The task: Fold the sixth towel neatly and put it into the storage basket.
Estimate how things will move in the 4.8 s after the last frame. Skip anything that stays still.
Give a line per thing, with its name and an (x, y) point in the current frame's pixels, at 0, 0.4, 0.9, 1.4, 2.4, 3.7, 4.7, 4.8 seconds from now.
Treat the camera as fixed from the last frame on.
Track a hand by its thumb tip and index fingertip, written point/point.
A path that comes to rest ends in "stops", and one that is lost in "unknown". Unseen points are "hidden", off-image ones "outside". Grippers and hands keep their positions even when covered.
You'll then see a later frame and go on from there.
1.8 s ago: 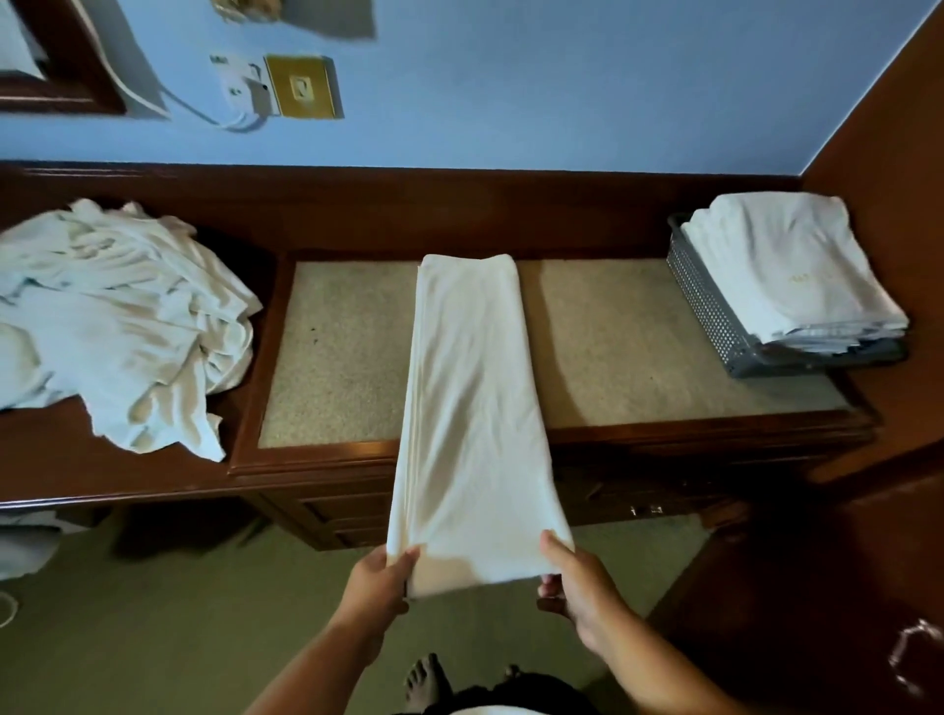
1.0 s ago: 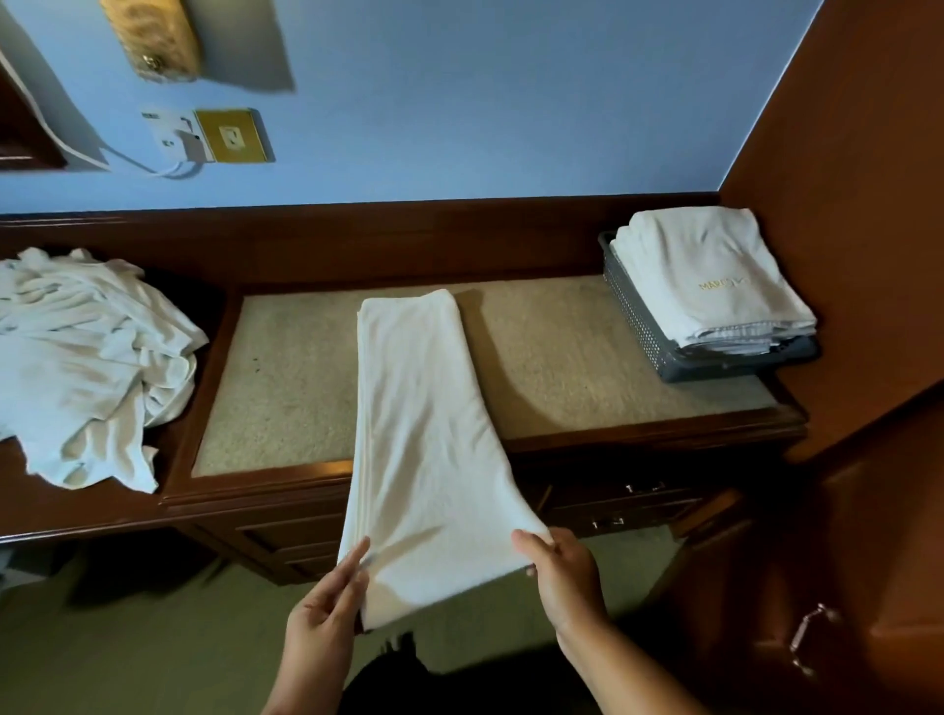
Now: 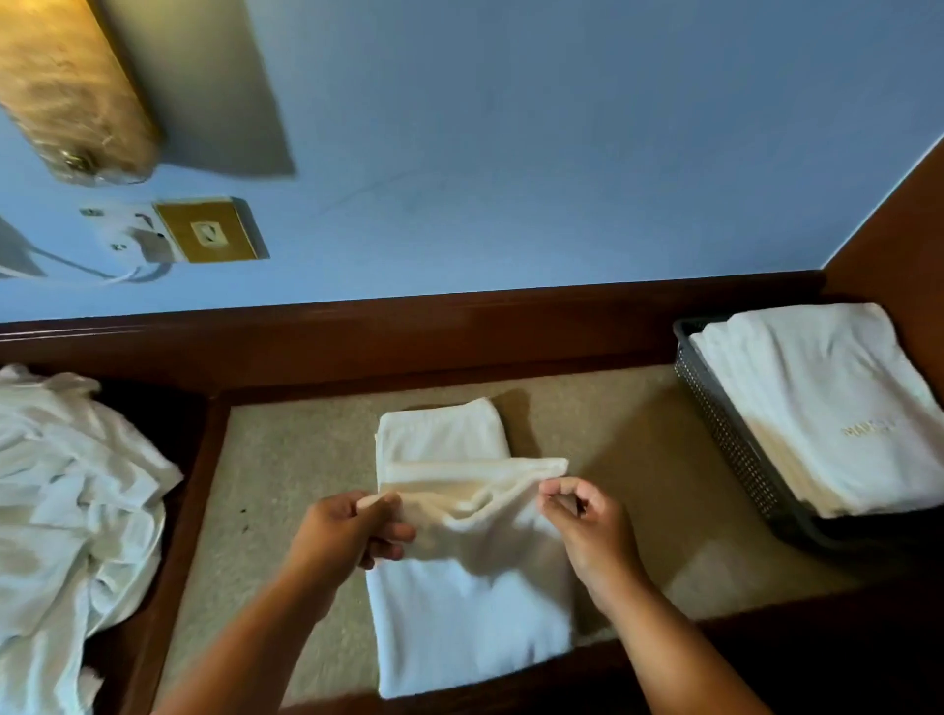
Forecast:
white towel with gold hotel lettering: (469, 560) (455, 524) (448, 496) (455, 500) (449, 494) (392, 481) stops
left hand: (389, 498)/(397, 514) (389, 475)/(392, 491) (386, 476)/(374, 482) (412, 465)/(406, 452) (419, 418)/(402, 412) (327, 565)/(300, 563) (367, 542)/(346, 486) (381, 579)/(368, 529)
right hand: (538, 503)/(540, 497) (505, 465)/(513, 448) (487, 457)/(485, 455) (488, 428)/(497, 438) (462, 390)/(486, 397) (443, 560)/(475, 538) (428, 549)/(424, 515) (420, 568)/(407, 521)

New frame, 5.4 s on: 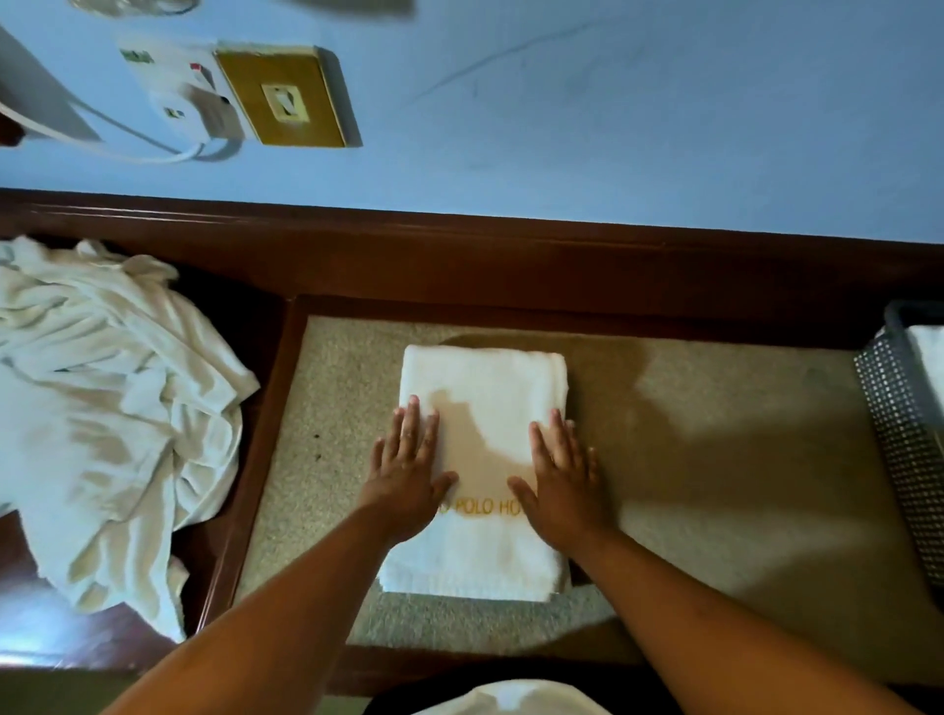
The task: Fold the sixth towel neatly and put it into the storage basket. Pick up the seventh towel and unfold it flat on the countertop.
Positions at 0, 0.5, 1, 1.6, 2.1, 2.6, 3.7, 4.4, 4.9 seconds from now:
white towel with gold hotel lettering: (479, 469) (483, 470) (761, 509) outside outside outside outside hidden hidden
left hand: (455, 472)/(426, 409) (448, 462)/(439, 457) (665, 464)/(659, 449) outside outside outside outside outside outside
right hand: (512, 476)/(536, 422) (524, 485)/(541, 470) (800, 501)/(802, 474) outside outside outside outside outside unknown

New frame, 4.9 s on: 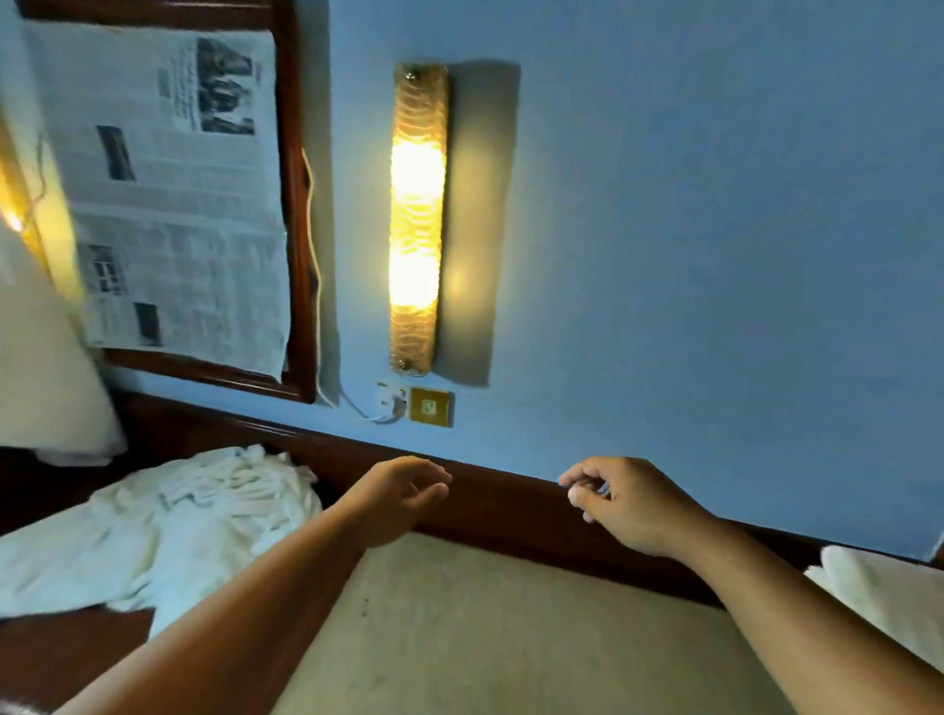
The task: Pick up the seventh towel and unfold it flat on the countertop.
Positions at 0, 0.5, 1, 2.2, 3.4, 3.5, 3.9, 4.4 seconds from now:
white towel: (133, 538) (133, 538) (133, 538) (11, 504) (107, 305) (134, 271) (231, 249) (400, 342)
left hand: (444, 494)/(451, 484) (75, 608)/(85, 602) outside outside (92, 278)/(85, 279) (87, 202)/(87, 207) (154, 73)/(183, 82) (313, 32)/(336, 21)
right hand: (574, 488)/(560, 487) (246, 552)/(242, 545) (86, 568)/(85, 569) (79, 551)/(81, 555) (182, 180)/(179, 167) (200, 130)/(201, 120) (272, 171)/(305, 151) (297, 296)/(310, 298)

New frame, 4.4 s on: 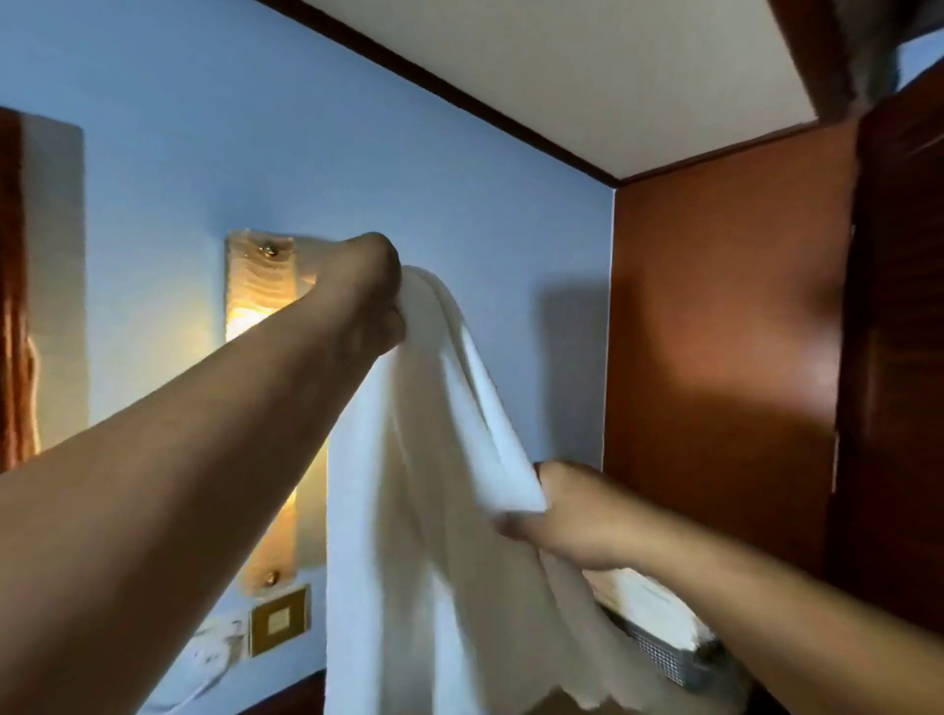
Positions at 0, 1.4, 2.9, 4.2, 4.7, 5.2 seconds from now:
white towel: (450, 531) (781, 442) (635, 528) outside outside outside
left hand: (386, 265)/(374, 248) (824, 267)/(803, 291) (564, 320)/(539, 333) (793, 654)/(789, 714) outside outside
right hand: (486, 525)/(509, 520) (833, 343)/(828, 325) (761, 371)/(784, 378) (756, 569)/(770, 587) outside outside

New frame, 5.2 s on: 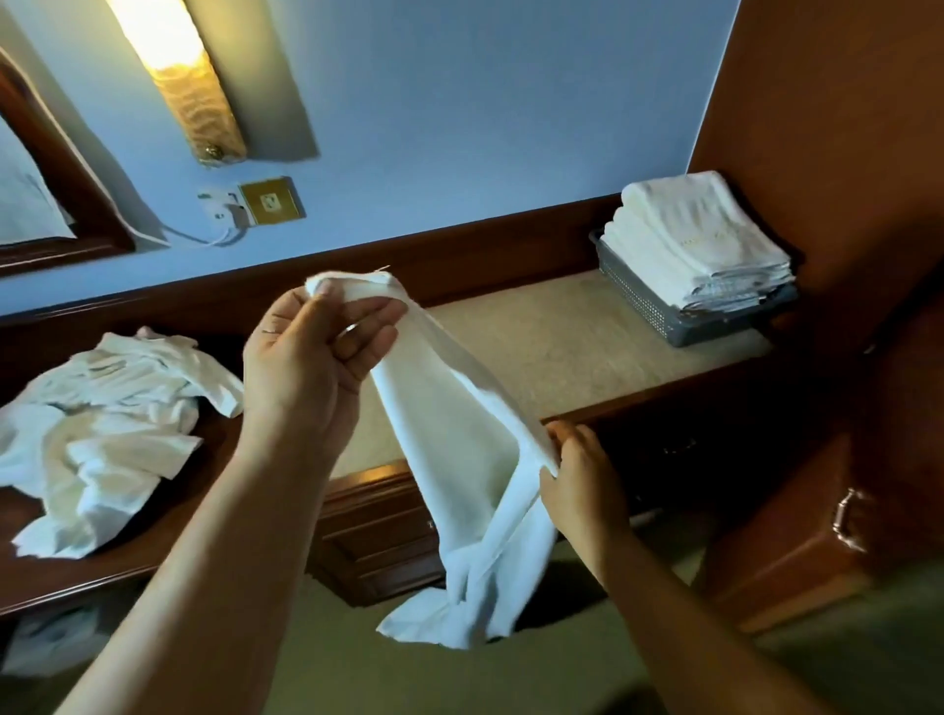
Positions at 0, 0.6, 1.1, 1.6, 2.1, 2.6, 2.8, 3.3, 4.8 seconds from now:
white towel: (472, 472) (421, 521) (438, 543) (431, 560) (459, 531) (506, 593) (508, 591) (375, 465) (365, 429)
left hand: (330, 288)/(351, 283) (309, 366)/(342, 380) (327, 320)/(372, 326) (372, 363)/(398, 389) (370, 354)/(403, 378) (405, 395)/(440, 409) (442, 428)/(467, 458) (283, 304)/(313, 325) (377, 335)/(352, 367)
right hand: (549, 471)/(545, 442) (458, 431)/(442, 429) (475, 514)/(475, 502) (459, 436)/(459, 457) (458, 521)/(465, 487) (538, 452)/(532, 478) (480, 427)/(481, 451) (450, 504)/(459, 506) (405, 331)/(400, 312)

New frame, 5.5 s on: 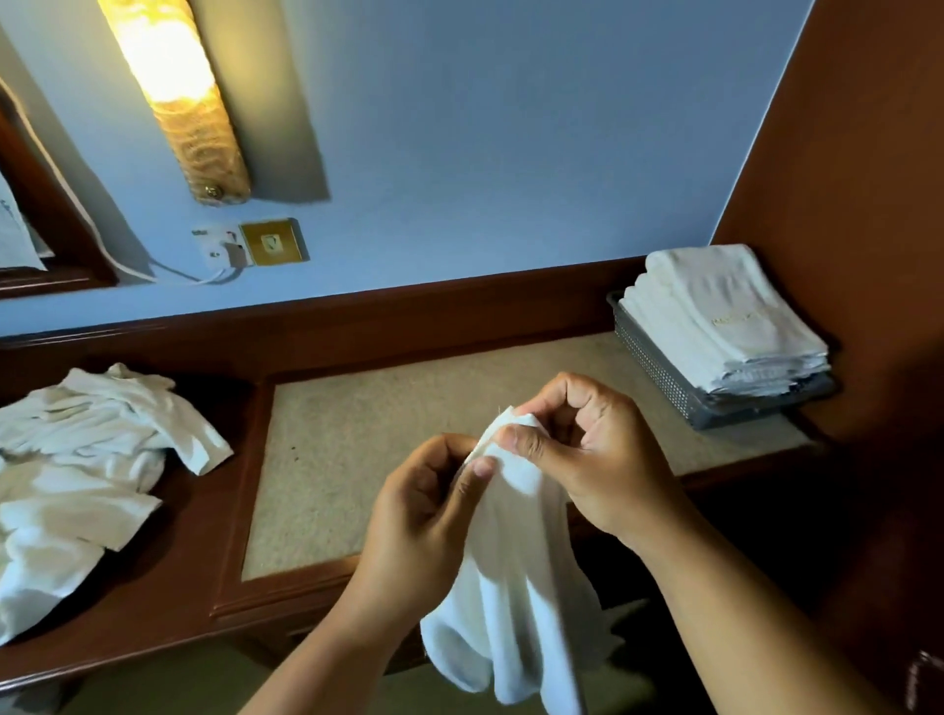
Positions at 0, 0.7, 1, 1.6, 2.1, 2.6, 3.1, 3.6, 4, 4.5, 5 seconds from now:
white towel: (513, 575) (529, 573) (524, 585) (459, 541) (442, 563) (440, 607) (526, 627) (533, 623) (485, 639) (502, 651) (468, 649)
left hand: (492, 459)/(499, 470) (514, 443)/(509, 422) (520, 452)/(526, 448) (391, 333)/(384, 338) (439, 359)/(446, 359) (408, 408)/(430, 379) (462, 412)/(478, 396) (508, 486)/(521, 506) (520, 503)/(495, 503) (496, 595)/(481, 606) (326, 693)/(324, 675)
right hand: (499, 433)/(520, 424) (544, 432)/(537, 439) (534, 440)/(527, 456) (532, 584)/(552, 591) (485, 582)/(499, 551) (466, 535)/(495, 498) (555, 460)/(537, 465) (599, 435)/(570, 400) (572, 449)/(561, 474) (413, 453)/(488, 470) (489, 461)/(550, 429)

